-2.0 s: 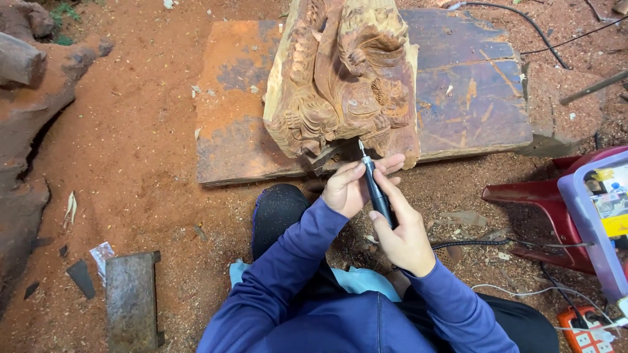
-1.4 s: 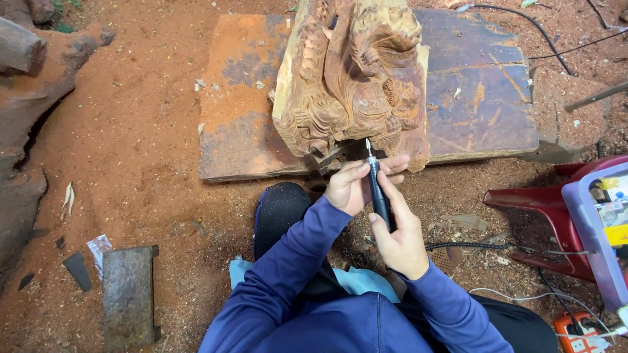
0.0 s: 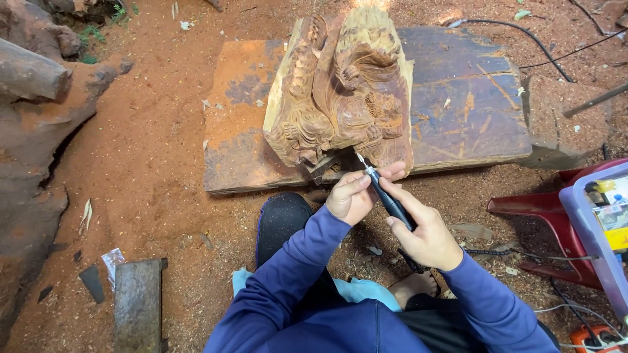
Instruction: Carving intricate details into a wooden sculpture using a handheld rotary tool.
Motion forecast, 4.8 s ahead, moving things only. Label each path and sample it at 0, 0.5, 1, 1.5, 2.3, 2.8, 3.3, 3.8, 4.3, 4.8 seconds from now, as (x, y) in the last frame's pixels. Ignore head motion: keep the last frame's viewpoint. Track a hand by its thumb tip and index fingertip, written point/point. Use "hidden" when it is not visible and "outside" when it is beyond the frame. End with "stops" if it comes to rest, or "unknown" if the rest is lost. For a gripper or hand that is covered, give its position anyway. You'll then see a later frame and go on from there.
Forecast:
black handheld rotary carving tool: (390, 201) (381, 197) (386, 197) (395, 195) (413, 193) (411, 191) (412, 190) (416, 194) (411, 190) (412, 189)
left hand: (371, 175)/(391, 172) (364, 174)/(384, 172) (370, 173)/(390, 173) (379, 170)/(399, 168) (387, 171)/(407, 165) (386, 168)/(406, 163) (389, 167)/(408, 162) (395, 169)/(415, 167) (386, 170)/(408, 164) (388, 167)/(409, 163)
right hand: (391, 217)/(380, 177) (380, 218)/(371, 175) (385, 214)/(380, 171) (394, 213)/(391, 171) (418, 209)/(403, 179) (415, 208)/(405, 177) (416, 209)/(406, 177) (418, 213)/(411, 179) (417, 206)/(406, 177) (417, 205)/(407, 176)

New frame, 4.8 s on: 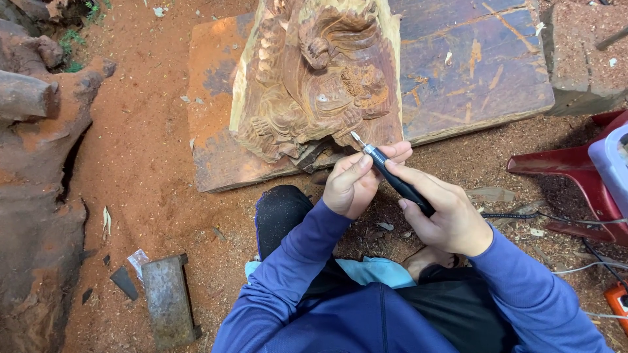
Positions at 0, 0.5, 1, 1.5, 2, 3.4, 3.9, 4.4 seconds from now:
black handheld rotary carving tool: (398, 179) (397, 179) (397, 179) (400, 179) (399, 180) (372, 186) (374, 184) (379, 183)
left hand: (370, 156)/(394, 148) (370, 156)/(393, 147) (372, 155)/(395, 147) (374, 154)/(398, 147) (375, 153)/(398, 147) (352, 165)/(374, 158) (356, 161)/(379, 155) (361, 157)/(383, 151)
right hand: (404, 199)/(389, 168) (402, 199)/(387, 168) (401, 200)/(389, 170) (400, 200)/(388, 166) (401, 200)/(389, 164) (374, 204)/(363, 179) (377, 202)/(367, 175) (379, 200)/(373, 172)

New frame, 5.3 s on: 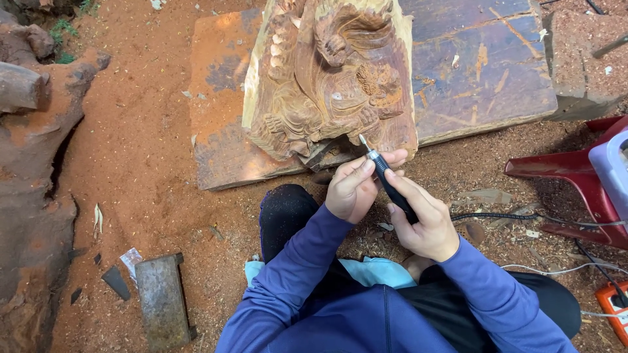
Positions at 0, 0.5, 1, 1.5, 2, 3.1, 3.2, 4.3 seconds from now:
black handheld rotary carving tool: (391, 186) (392, 186) (394, 186) (396, 187) (402, 185) (402, 184) (402, 184) (367, 210)
left hand: (374, 161)/(396, 154) (375, 160)/(397, 153) (379, 159)/(398, 153) (383, 159)/(401, 153) (379, 162)/(402, 155) (384, 157)/(404, 150) (385, 157)/(405, 150) (374, 181)/(382, 186)
right hand: (392, 203)/(387, 176) (393, 202)/(389, 175) (393, 203)/(393, 175) (394, 203)/(396, 171) (402, 204)/(394, 177) (400, 202)/(399, 173) (399, 202)/(399, 172) (349, 233)/(386, 184)

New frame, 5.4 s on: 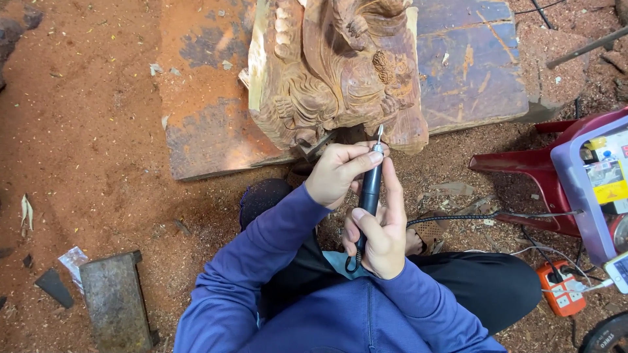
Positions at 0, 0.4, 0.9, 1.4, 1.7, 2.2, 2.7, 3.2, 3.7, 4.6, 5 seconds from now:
black handheld rotary carving tool: (371, 189) (371, 189) (373, 191) (375, 193) (377, 193) (381, 195) (402, 193) (405, 187) stops
left hand: (384, 157)/(387, 164) (381, 159)/(385, 165) (380, 159)/(386, 158) (380, 161)/(386, 160) (379, 162)/(385, 161) (381, 164)/(387, 162) (392, 155)/(408, 155) (399, 152)/(413, 148) (394, 154)/(410, 152) (392, 155)/(408, 154) (392, 157)/(407, 156)
right hand: (356, 214)/(388, 164) (355, 215)/(386, 163) (360, 217)/(386, 164) (363, 219)/(387, 166) (367, 221)/(387, 172) (372, 220)/(391, 169) (398, 212)/(405, 162) (402, 208)/(406, 158) (401, 206)/(403, 158) (403, 206)/(401, 157) (406, 209)/(402, 160)

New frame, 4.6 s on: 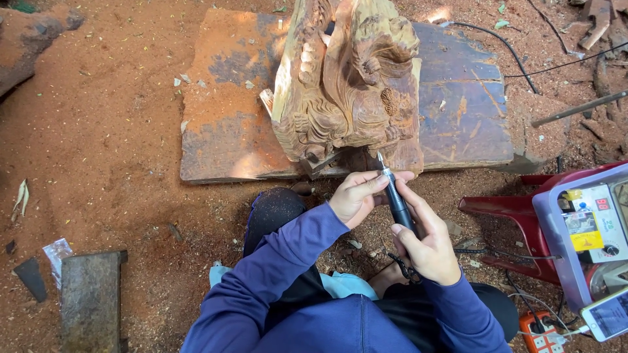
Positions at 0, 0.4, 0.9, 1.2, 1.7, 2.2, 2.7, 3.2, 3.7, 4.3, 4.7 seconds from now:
black handheld rotary carving tool: (398, 207) (399, 209) (400, 207) (400, 204) (402, 204) (414, 204) (414, 204) (424, 205) stops
left hand: (390, 178)/(404, 179) (390, 180)/(403, 181) (391, 178)/(405, 178) (393, 177)/(407, 177) (394, 177)/(407, 177) (403, 179)/(416, 176) (397, 178)/(414, 177) (409, 180)/(425, 177) (403, 179)/(420, 178) stops
right hand: (396, 225)/(398, 180) (398, 228)/(399, 183) (398, 225)/(399, 180) (399, 223)/(400, 181) (399, 223)/(403, 181) (414, 222)/(413, 185) (411, 222)/(408, 184) (421, 222)/(418, 187) (421, 226)/(416, 188) stops

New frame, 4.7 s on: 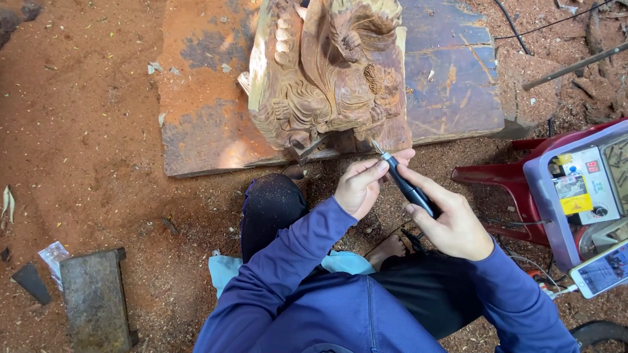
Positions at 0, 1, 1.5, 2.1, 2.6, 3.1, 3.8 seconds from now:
right hand: (410, 206)/(397, 166) (409, 206)/(399, 168) (412, 208)/(400, 169) (416, 208)/(402, 169) (414, 210)/(407, 171) (403, 202)/(394, 167) (423, 207)/(410, 166)

